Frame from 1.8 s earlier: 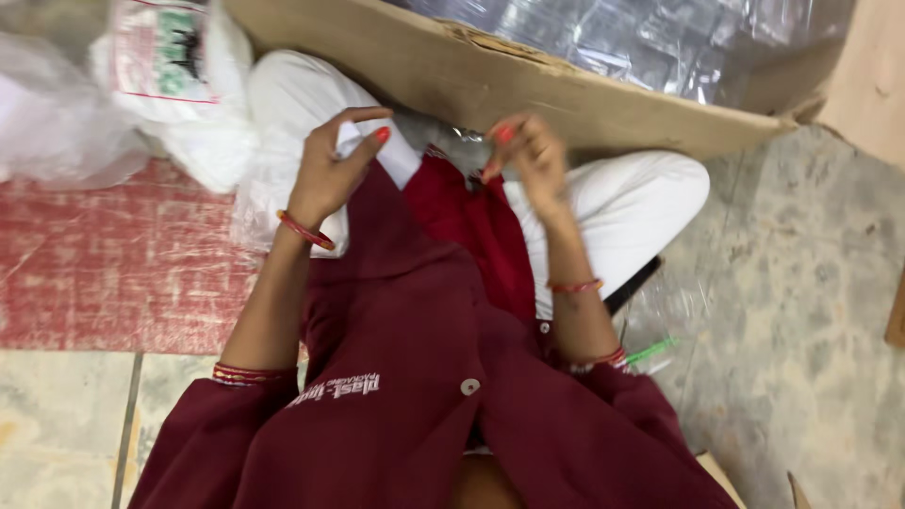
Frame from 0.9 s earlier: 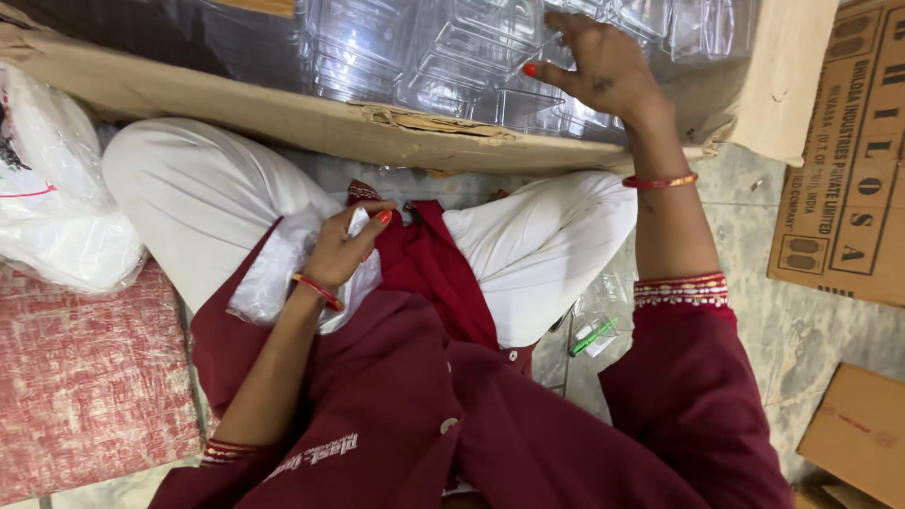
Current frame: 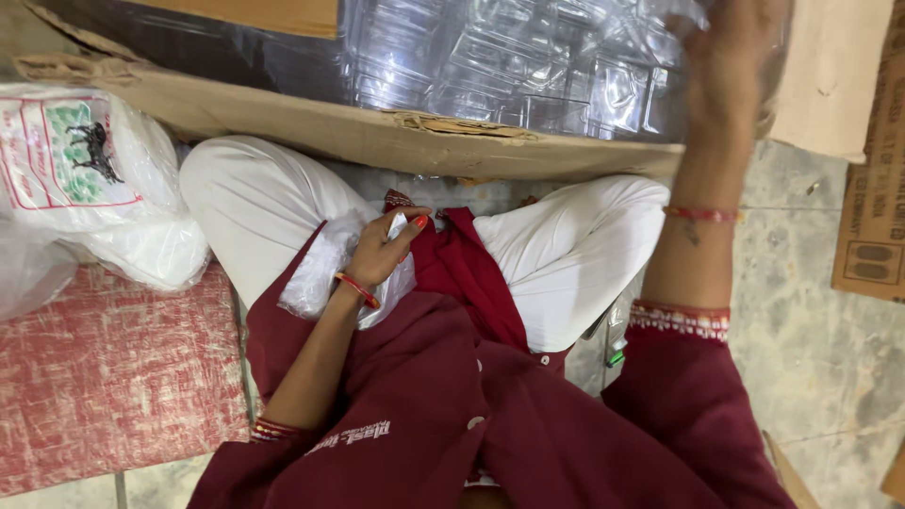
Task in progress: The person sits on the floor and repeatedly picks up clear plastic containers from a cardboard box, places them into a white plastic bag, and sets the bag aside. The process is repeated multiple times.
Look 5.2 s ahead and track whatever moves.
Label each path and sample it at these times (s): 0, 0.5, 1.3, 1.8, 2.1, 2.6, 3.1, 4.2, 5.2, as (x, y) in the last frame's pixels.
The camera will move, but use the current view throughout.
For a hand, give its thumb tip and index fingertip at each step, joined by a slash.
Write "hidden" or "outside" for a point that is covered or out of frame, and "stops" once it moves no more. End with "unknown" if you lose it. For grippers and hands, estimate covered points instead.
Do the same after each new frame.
bunch of white plastic bags: (339, 269) (342, 268) (348, 260) (339, 244) (436, 225) (448, 252) (457, 249) (362, 62) (307, 320)
translucent plastic bag: hidden hidden hidden hidden hidden (456, 196) (469, 199) (584, 64) (444, 267)
left hand: (420, 224)/(429, 215) (425, 222)/(434, 213) (427, 218)/(435, 209) (409, 187)/(407, 163) (449, 159)/(450, 105) (462, 178)/(463, 155) (461, 163)/(464, 169) outside (438, 297)/(420, 258)

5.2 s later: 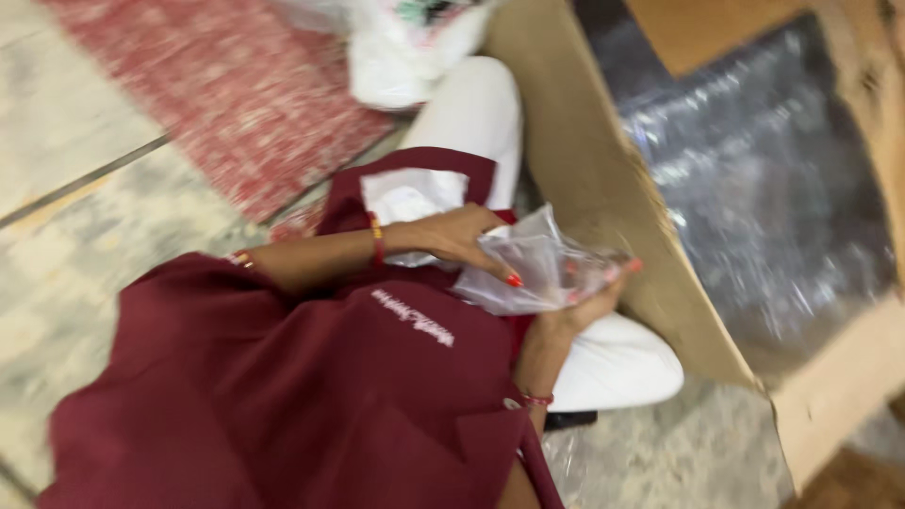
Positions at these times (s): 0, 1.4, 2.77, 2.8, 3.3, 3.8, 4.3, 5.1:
bunch of white plastic bags: (413, 205) (345, 132) (475, 265) (475, 267) (490, 277) (516, 212) (545, 139) (391, 197)
translucent plastic bag: (537, 269) (289, 17) stops
translucent plastic bag: hidden hidden (483, 236) (481, 240) (523, 280) (725, 197) (576, 226) (467, 241)
left hand: (506, 283)/(507, 257) (344, 67)/(361, 76) (532, 233)/(529, 231) (532, 232)/(527, 231) (547, 227)/(545, 241) unknown
right hand: (637, 266)/(609, 277) (549, 278)/(526, 283) (536, 282)/(535, 276) (535, 283)/(533, 277) (626, 328)/(626, 315) (769, 234)/(821, 237) (670, 278)/(688, 268) (544, 239)/(523, 230)

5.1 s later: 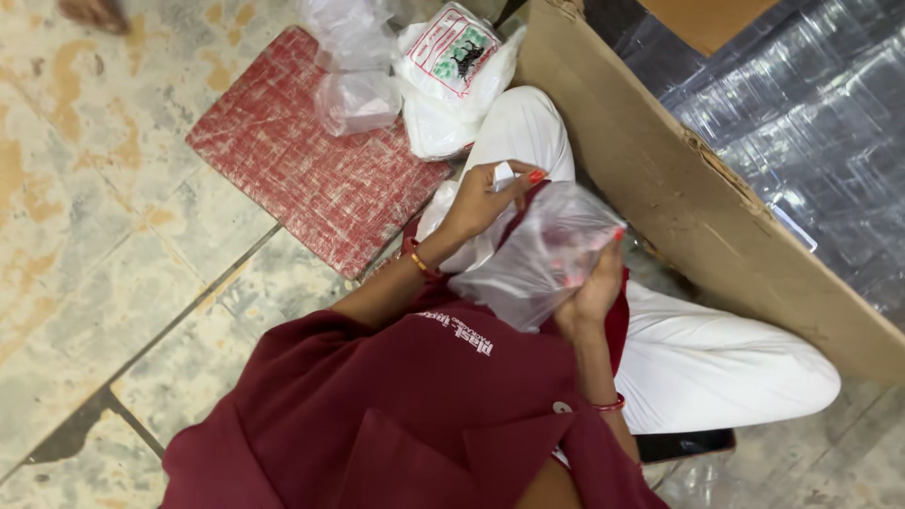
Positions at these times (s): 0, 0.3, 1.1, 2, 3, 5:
bunch of white plastic bags: (460, 226) (427, 259) (414, 187) (492, 240) (482, 226) (547, 309)
translucent plastic bag: (544, 254) (556, 252) (318, 102) hidden hidden hidden
left hand: (532, 178)/(539, 191) (519, 257)/(528, 238) (417, 117)/(421, 104) (518, 185)/(540, 178) (507, 178)/(528, 164) (587, 272)/(605, 281)
right hand: (623, 236)/(599, 232) (640, 235)/(625, 233) (595, 274)/(694, 237) (796, 214)/(892, 176) outside (856, 220)/outside

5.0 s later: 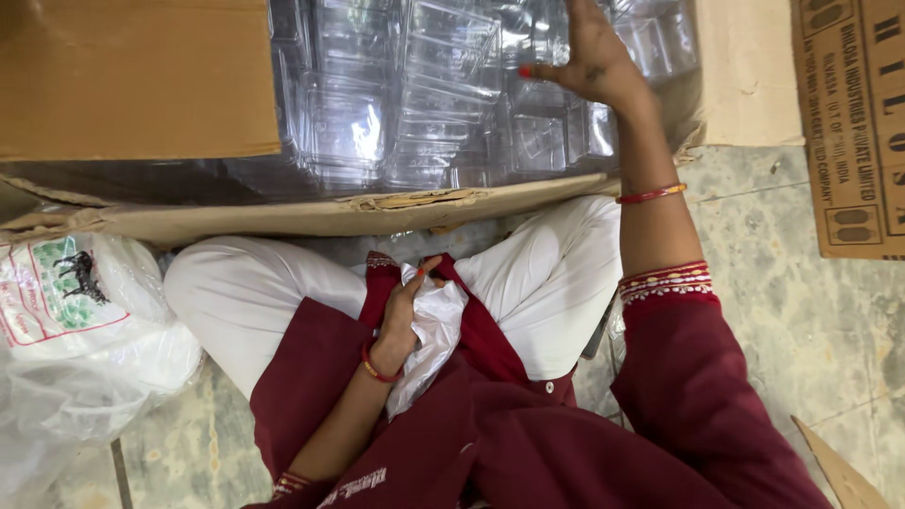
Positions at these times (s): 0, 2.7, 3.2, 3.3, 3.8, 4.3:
left hand: (421, 273)/(439, 261) (421, 264)/(440, 252) (419, 264)/(439, 251) (417, 265)/(437, 251) (412, 264)/(431, 252) (434, 264)/(446, 234)

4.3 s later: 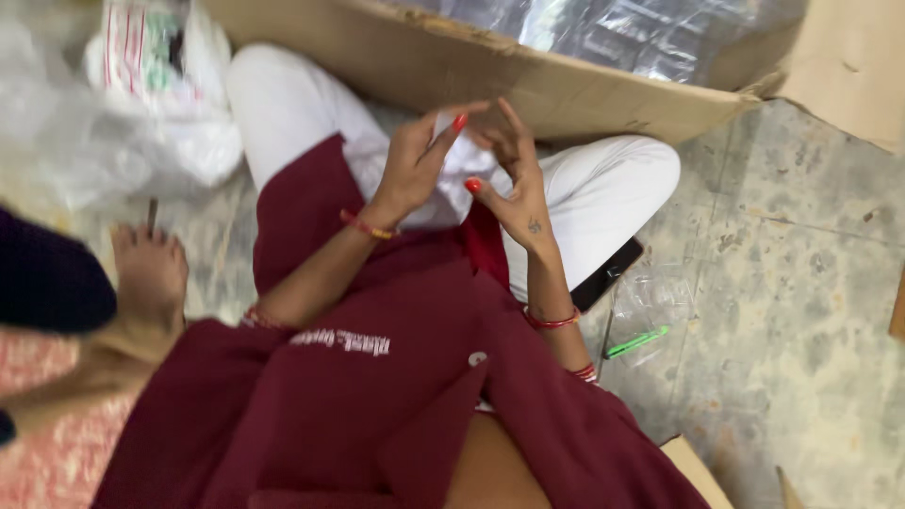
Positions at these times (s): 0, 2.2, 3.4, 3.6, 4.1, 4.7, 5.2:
bunch of white plastic bags: (438, 181) hidden (289, 255) (253, 230) (231, 201) (397, 212) (411, 218)
translucent plastic bag: hidden outside (340, 185) (200, 153) (57, 170) stops
right hand: (477, 171)/(504, 118) outside (582, 80)/(567, 61) (723, 61)/(673, 80) (435, 181)/(423, 197) (460, 171)/(464, 176) (476, 171)/(473, 163)

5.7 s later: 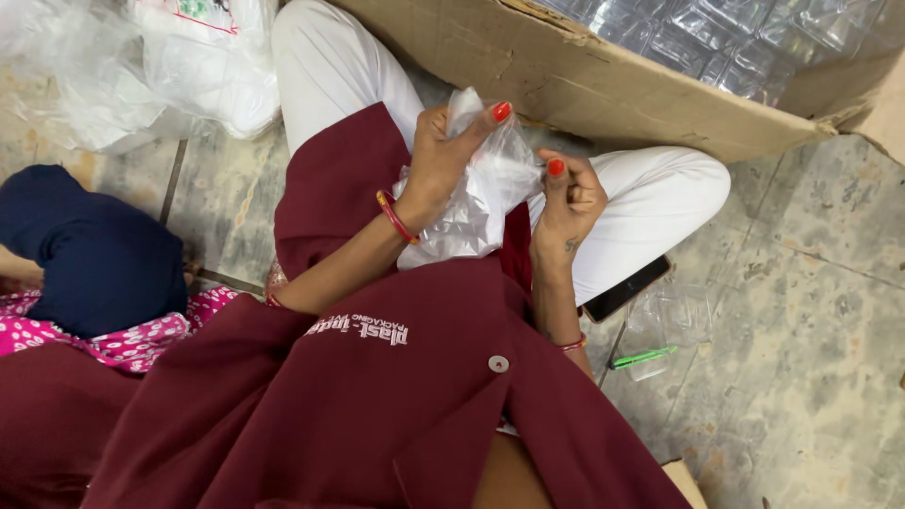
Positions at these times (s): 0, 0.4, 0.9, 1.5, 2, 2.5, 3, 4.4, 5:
bunch of white plastic bags: (460, 212) (487, 212) (508, 16) outside (327, 176) (328, 201) (367, 202) (270, 158) (326, 127)
translucent plastic bag: (502, 156) (521, 157) outside outside (345, 207) (347, 176) (393, 177) hidden hidden
left hand: (500, 113)/(496, 137) (501, 114)/(507, 137) outside outside (278, 93)/(321, 79) (281, 117)/(294, 125) (343, 118)/(359, 135) (193, 89)/(192, 96) (334, 88)/(357, 107)
right hand: (563, 157)/(546, 152) (563, 159)/(554, 161) outside outside (389, 118)/(381, 82) (403, 123)/(414, 105) (460, 128)/(457, 133) (669, 185)/(671, 174) (518, 180)/(526, 156)

